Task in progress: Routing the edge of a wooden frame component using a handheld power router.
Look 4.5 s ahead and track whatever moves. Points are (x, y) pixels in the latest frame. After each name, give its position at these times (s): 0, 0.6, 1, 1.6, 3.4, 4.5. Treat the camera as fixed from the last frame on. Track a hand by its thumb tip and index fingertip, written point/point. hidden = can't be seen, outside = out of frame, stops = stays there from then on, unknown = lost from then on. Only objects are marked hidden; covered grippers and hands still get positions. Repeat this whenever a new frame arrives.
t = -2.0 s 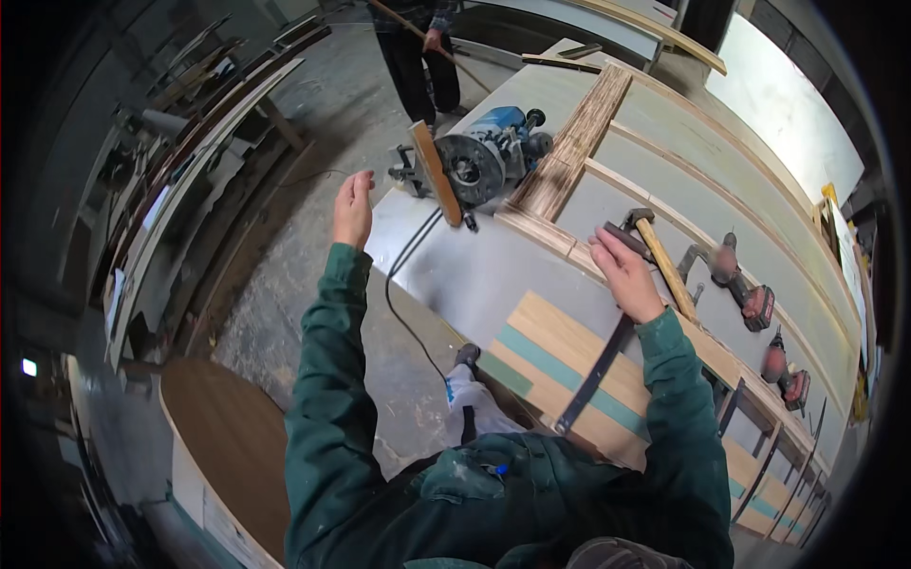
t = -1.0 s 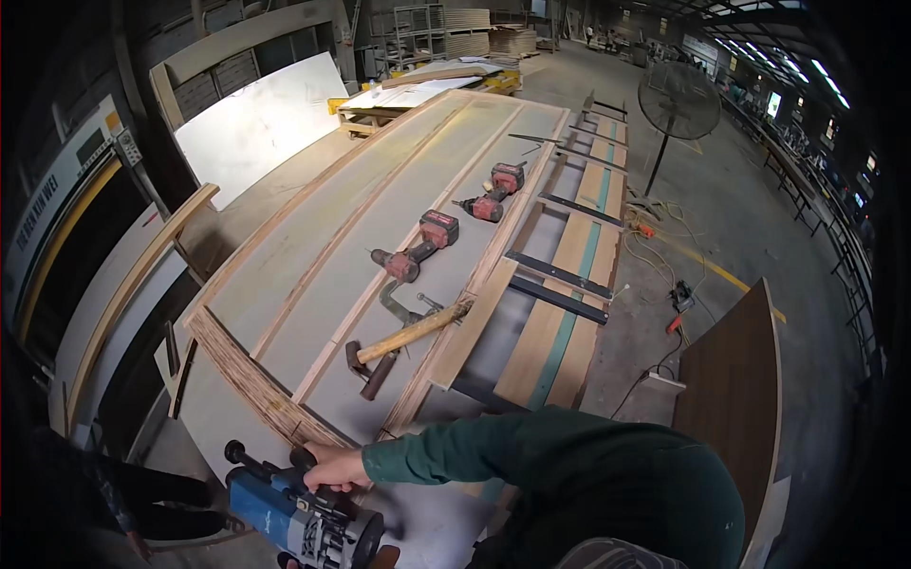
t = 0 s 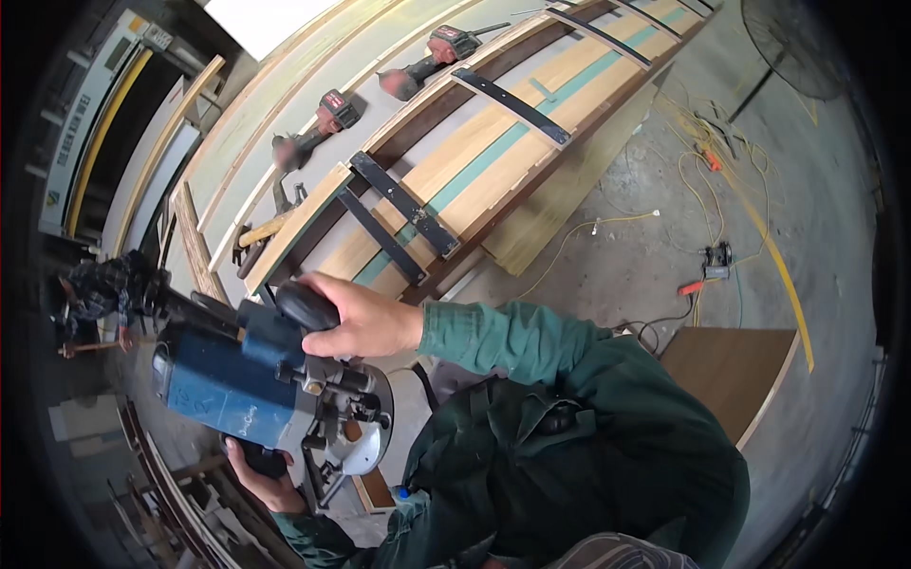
blue plunge router: (263, 391) (327, 230) (469, 203) (475, 176) (467, 175) (487, 177)
left hand: (224, 440)/(240, 425) (278, 348)/(293, 338) (490, 301)/(481, 311) (532, 240)/(523, 264) (555, 305)/(506, 290) (523, 265)/(527, 261)
right hand: (309, 347)/(292, 298) (393, 150)/(357, 130) (460, 132)/(428, 136) (437, 135)/(414, 139) (408, 124)/(416, 140) (421, 122)/(426, 144)

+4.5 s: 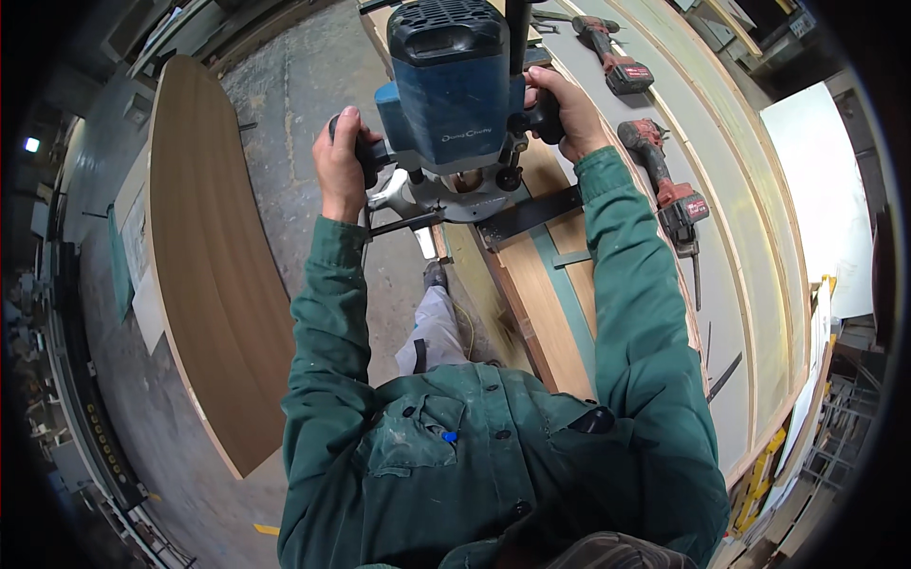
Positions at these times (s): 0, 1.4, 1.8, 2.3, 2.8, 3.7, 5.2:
blue plunge router: (455, 114) (465, 131) (464, 127) (459, 115) (454, 108) (445, 101) (435, 92)
left hand: (350, 108)/(364, 128) (358, 127)/(371, 144) (355, 123)/(370, 139) (353, 112)/(366, 129) (349, 107)/(363, 123) (345, 97)/(358, 112) (339, 85)/(352, 102)
right hand: (534, 70)/(520, 83) (548, 85)/(529, 99) (545, 80)/(527, 96) (537, 73)/(524, 90) (533, 67)/(518, 84) (524, 59)/(512, 76) (513, 48)/(502, 64)

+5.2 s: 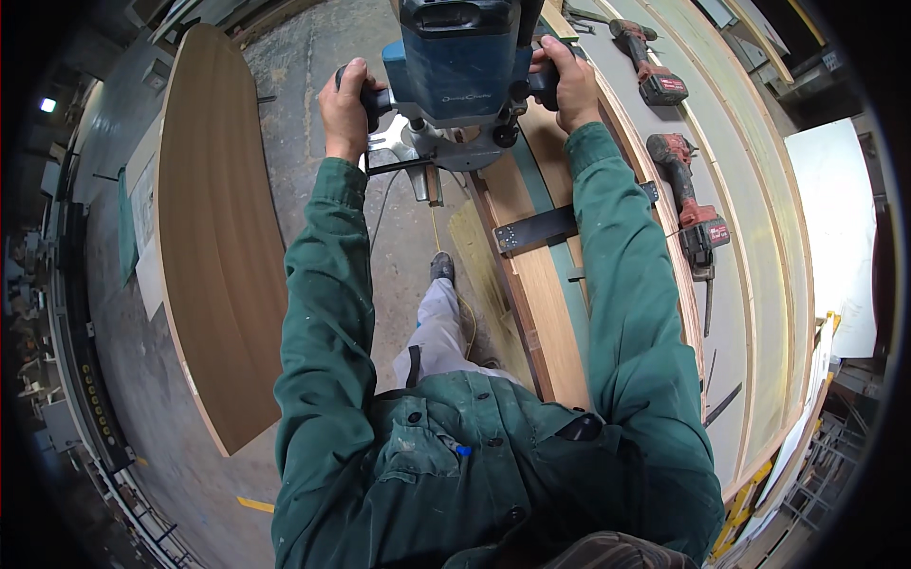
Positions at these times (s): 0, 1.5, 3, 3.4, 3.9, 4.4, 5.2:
blue plunge router: (460, 77) (470, 79) (498, 106) (507, 112) (510, 118) (507, 119) (504, 122)
left hand: (357, 60)/(370, 79) (362, 64)/(377, 81) (389, 98)/(399, 118) (391, 109)/(404, 130) (397, 112)/(407, 133) (393, 112)/(406, 130) (385, 106)/(395, 130)
right hand: (548, 39)/(534, 55) (552, 31)/(535, 50) (585, 54)/(565, 70) (594, 62)/(572, 79) unknown

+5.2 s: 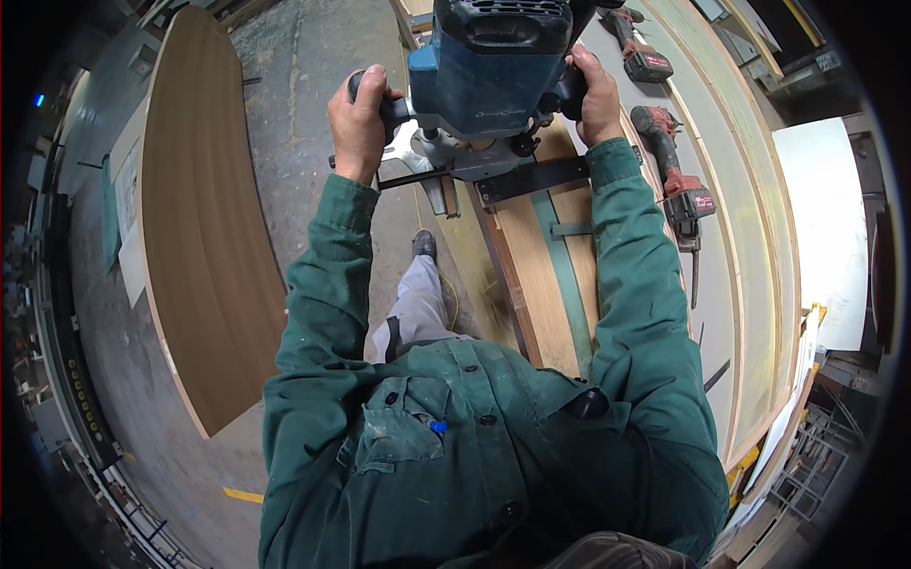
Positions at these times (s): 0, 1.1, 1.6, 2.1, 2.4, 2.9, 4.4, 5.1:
blue plunge router: (491, 85) (483, 81) (474, 63) (467, 48) (465, 42) (461, 40) (478, 64) (469, 46)
left hand: (376, 67)/(384, 92) (369, 65)/(378, 87) (365, 52)/(374, 73) (365, 39)/(373, 59) (363, 33)/(373, 52) (361, 31)/(372, 49) (369, 52)/(380, 72) (367, 37)/(377, 55)
right hand: (583, 47)/(558, 61) (577, 47)/(551, 60) (563, 34)/(543, 54) (553, 21)/(535, 40) (549, 14)/(533, 33) (546, 9)/(527, 29) (567, 34)/(544, 52) (551, 8)/(531, 29)

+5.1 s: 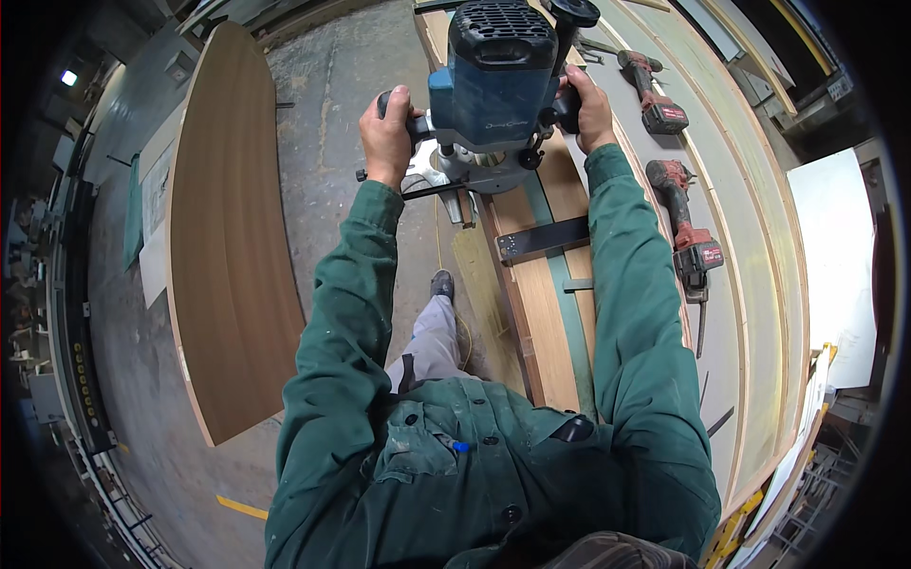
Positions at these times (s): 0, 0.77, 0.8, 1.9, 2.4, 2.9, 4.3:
blue plunge router: (495, 100) (517, 128) (518, 128) (495, 91) (497, 85) (500, 85) (493, 89)
left hand: (401, 85)/(409, 103) (414, 115)/(422, 134) (415, 116)/(423, 135) (404, 78)/(412, 96) (404, 77)/(412, 98) (406, 79)/(416, 99) (399, 75)/(407, 94)
right hand: (573, 64)/(554, 83) (596, 95)/(576, 110) (597, 97)/(577, 112) (571, 62)/(554, 83) (571, 54)/(553, 75) (572, 53)/(556, 72) (569, 61)/(556, 80)

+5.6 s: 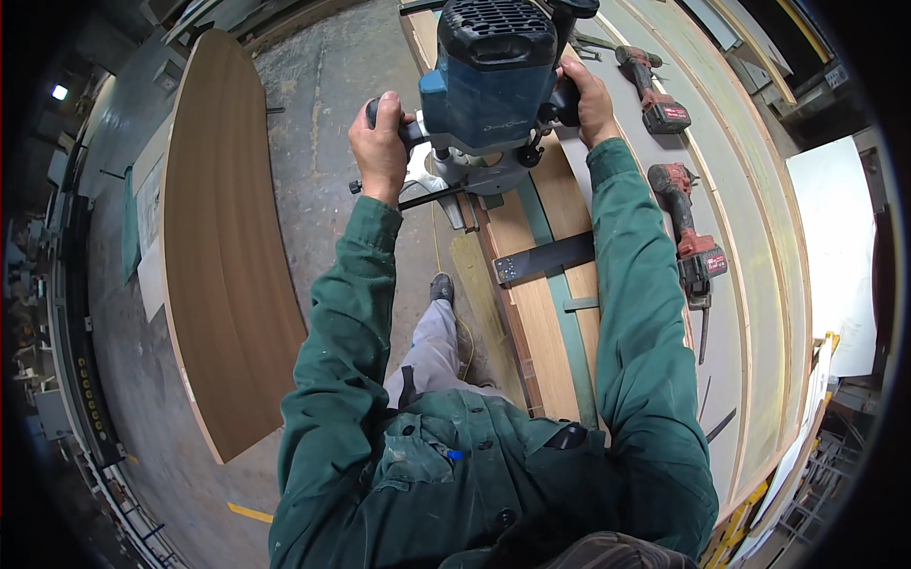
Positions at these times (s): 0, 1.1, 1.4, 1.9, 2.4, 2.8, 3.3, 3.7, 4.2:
blue plunge router: (488, 100) (511, 135) (519, 145) (520, 145) (514, 151) (511, 155) (508, 157) (515, 160) (524, 211)
left hand: (390, 92)/(400, 113) (403, 136)/(415, 153) (408, 146)/(420, 163) (409, 145)/(419, 165) (401, 144)/(412, 162) (399, 141)/(408, 160) (393, 138)/(405, 156) (399, 142)/(408, 161) (426, 220)/(412, 199)
right hand: (569, 57)/(549, 76) (595, 94)/(575, 112) (600, 104)/(580, 122) (602, 104)/(581, 121) (603, 109)/(579, 127) (602, 117)/(576, 133) (603, 123)/(575, 140) (614, 137)/(588, 142) (607, 186)/(595, 180)

